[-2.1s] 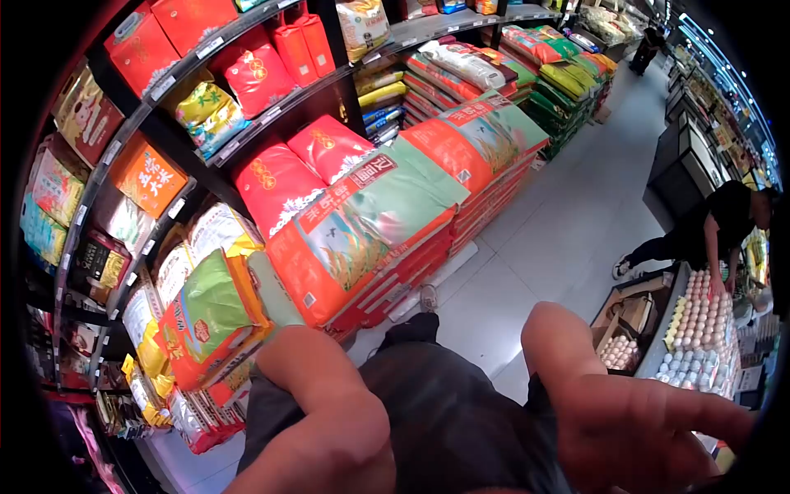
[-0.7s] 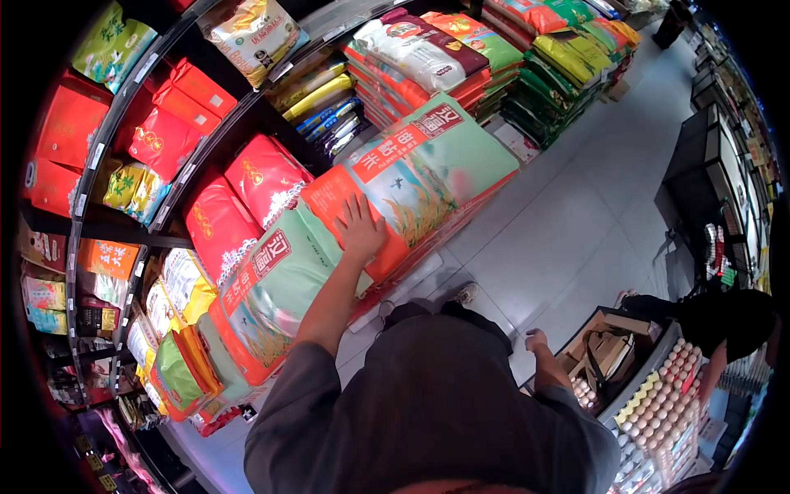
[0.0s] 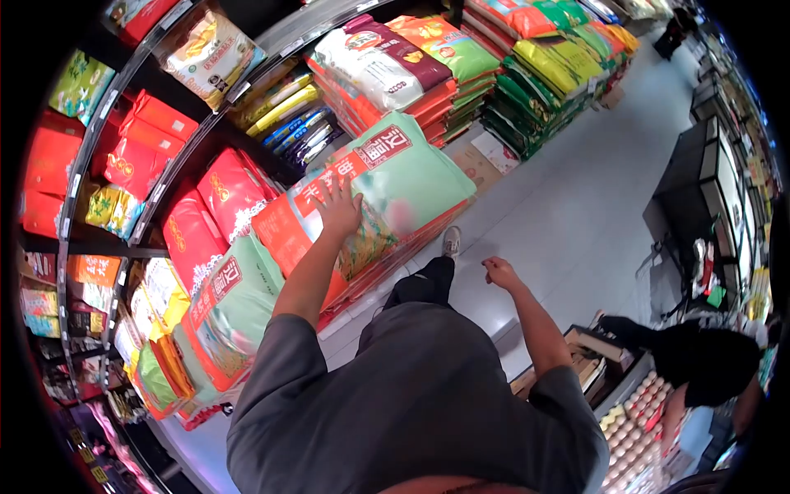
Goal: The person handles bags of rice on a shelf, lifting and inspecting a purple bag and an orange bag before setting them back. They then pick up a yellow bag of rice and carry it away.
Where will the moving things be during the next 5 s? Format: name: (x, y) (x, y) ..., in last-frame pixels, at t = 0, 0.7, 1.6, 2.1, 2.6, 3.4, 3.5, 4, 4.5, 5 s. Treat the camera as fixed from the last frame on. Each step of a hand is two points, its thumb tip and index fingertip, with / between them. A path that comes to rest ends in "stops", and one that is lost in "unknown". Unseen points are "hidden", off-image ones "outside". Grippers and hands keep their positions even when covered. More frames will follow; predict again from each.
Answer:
left hand: (359, 192)/(345, 173) (385, 135)/(370, 125) (378, 122)/(358, 129) (408, 136)/(379, 131) (414, 126)/(375, 114) (400, 105)/(381, 113) (392, 107)/(379, 115) (389, 116)/(378, 126) (377, 109)/(373, 113) (380, 109)/(360, 110)
right hand: (486, 259)/(483, 261) (503, 169)/(504, 172) (520, 148)/(519, 154) (566, 159)/(567, 164) (483, 98)/(479, 104) (441, 81)/(439, 82) (438, 76)/(437, 77) (448, 85)/(445, 88) (440, 67)/(436, 70) (445, 81)/(437, 84)

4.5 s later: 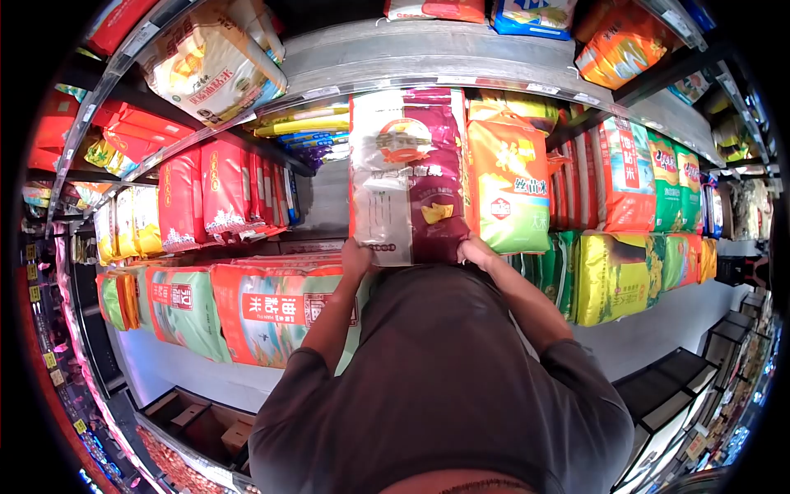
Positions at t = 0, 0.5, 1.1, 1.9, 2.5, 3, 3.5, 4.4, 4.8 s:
left hand: (366, 243)/(364, 236) (367, 246)/(351, 227) (373, 252)/(353, 241) (371, 267)/(360, 268) (368, 212)/(360, 199) (364, 204)/(360, 192) (368, 229)/(369, 236) (380, 213)/(364, 206) (374, 224)/(359, 218)
right hand: (460, 250)/(455, 246) (459, 256)/(452, 249) (463, 255)/(461, 258) (462, 265)/(461, 262) (462, 267)/(464, 261) (490, 238)/(491, 225) (460, 234)/(460, 234) (452, 222)/(448, 221) (459, 240)/(456, 227)

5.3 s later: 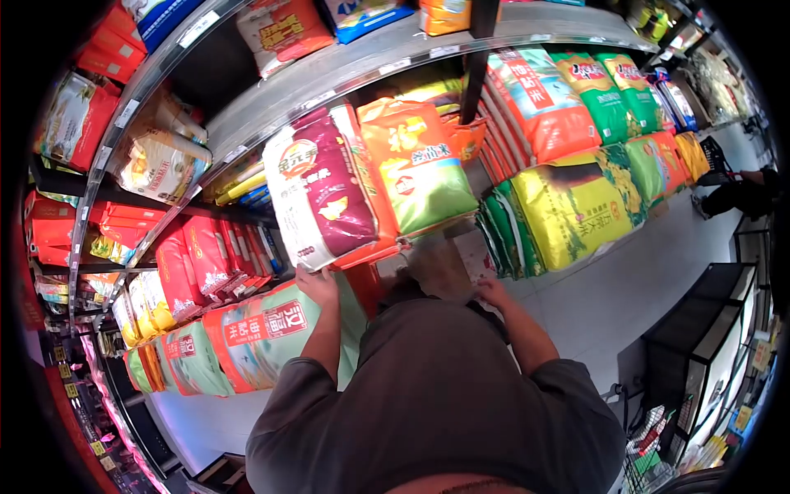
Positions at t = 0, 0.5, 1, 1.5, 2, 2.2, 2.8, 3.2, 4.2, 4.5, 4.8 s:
left hand: (320, 266)/(296, 264) (413, 324)/(405, 315) (446, 280)/(445, 274) (488, 249)/(484, 243) (581, 246)/(567, 225) (597, 238)/(581, 214) (597, 233)/(587, 191) (591, 212)/(582, 173) (646, 206)/(635, 194) (713, 178)/(711, 162) unknown
right hand: (478, 289)/(477, 279) (549, 342)/(546, 332) (533, 287)/(530, 272) (579, 284)/(577, 281) (625, 284)/(620, 284) (634, 310)/(631, 312) (639, 263)/(634, 263) (658, 254)/(654, 255) (735, 203)/(731, 205) (771, 229)/(766, 214) unknown

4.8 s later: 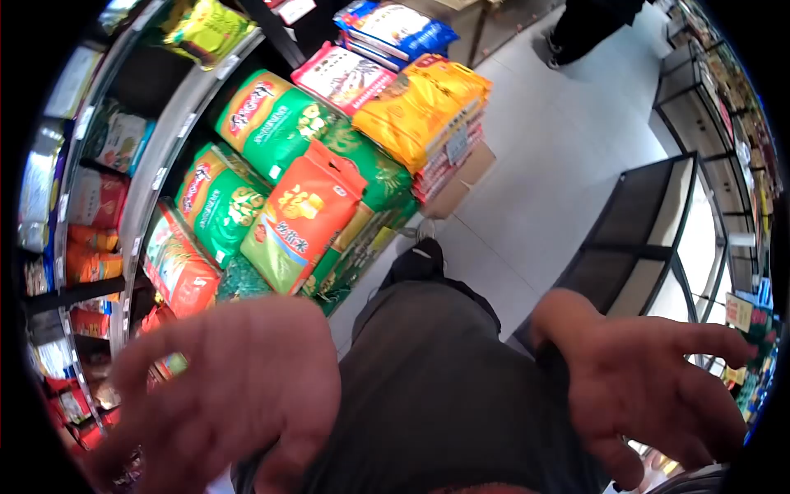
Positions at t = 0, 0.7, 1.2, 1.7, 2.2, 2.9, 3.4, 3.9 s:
golden yellow rice bag with red label: (422, 106) (422, 106) (416, 103) (426, 129) stops

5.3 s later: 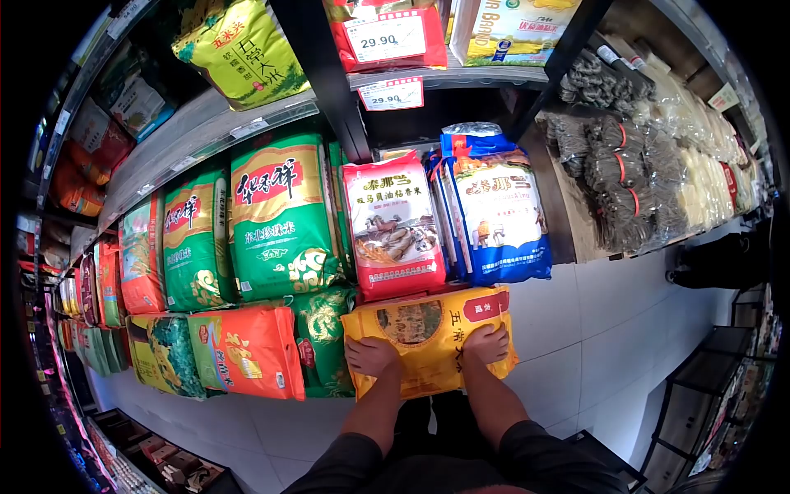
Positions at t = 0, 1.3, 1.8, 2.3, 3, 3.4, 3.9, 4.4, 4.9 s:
left hand: (360, 337)/(346, 335) (360, 338)/(346, 336) (360, 336)/(345, 335) (362, 338)/(346, 336) (367, 338)/(349, 335) (371, 371)/(346, 370) (370, 371)/(361, 368) (366, 369)/(359, 370) (368, 386)/(348, 382)
right hand: (493, 325)/(505, 323) (491, 325)/(504, 322) (495, 319)/(504, 313) (514, 333)/(506, 329) (521, 341)/(515, 333) (508, 341)/(508, 334) (496, 340)/(497, 328) (504, 363)/(503, 347) (486, 381)/(481, 360)

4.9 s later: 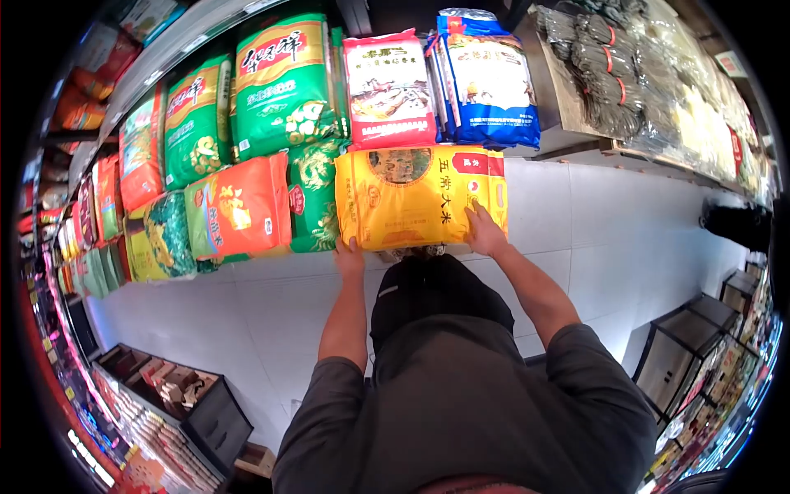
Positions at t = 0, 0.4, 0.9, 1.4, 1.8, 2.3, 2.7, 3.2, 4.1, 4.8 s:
orange and light green rice bag: (238, 207) (238, 207) (238, 207) (238, 207) (238, 207) (238, 207) (237, 210) (222, 218) (216, 239) (223, 245)
left hand: (354, 233)/(335, 232) (345, 288)/(342, 279) (339, 337)/(340, 330) (301, 370)/(304, 363) (306, 388)/(309, 382) (272, 367)/(277, 362) (239, 356)/(243, 351) (209, 313)/(214, 309) (193, 230)/(191, 214) (200, 244)/(203, 240)
right hand: (471, 229)/(467, 205) (490, 249)/(485, 231) (458, 265)/(451, 260) (361, 294)/(359, 291) (328, 287)/(336, 285) (297, 237)/(306, 226) (298, 185)/(307, 183) (278, 193)/(281, 194) (268, 258)/(269, 259) (267, 248)/(270, 258)

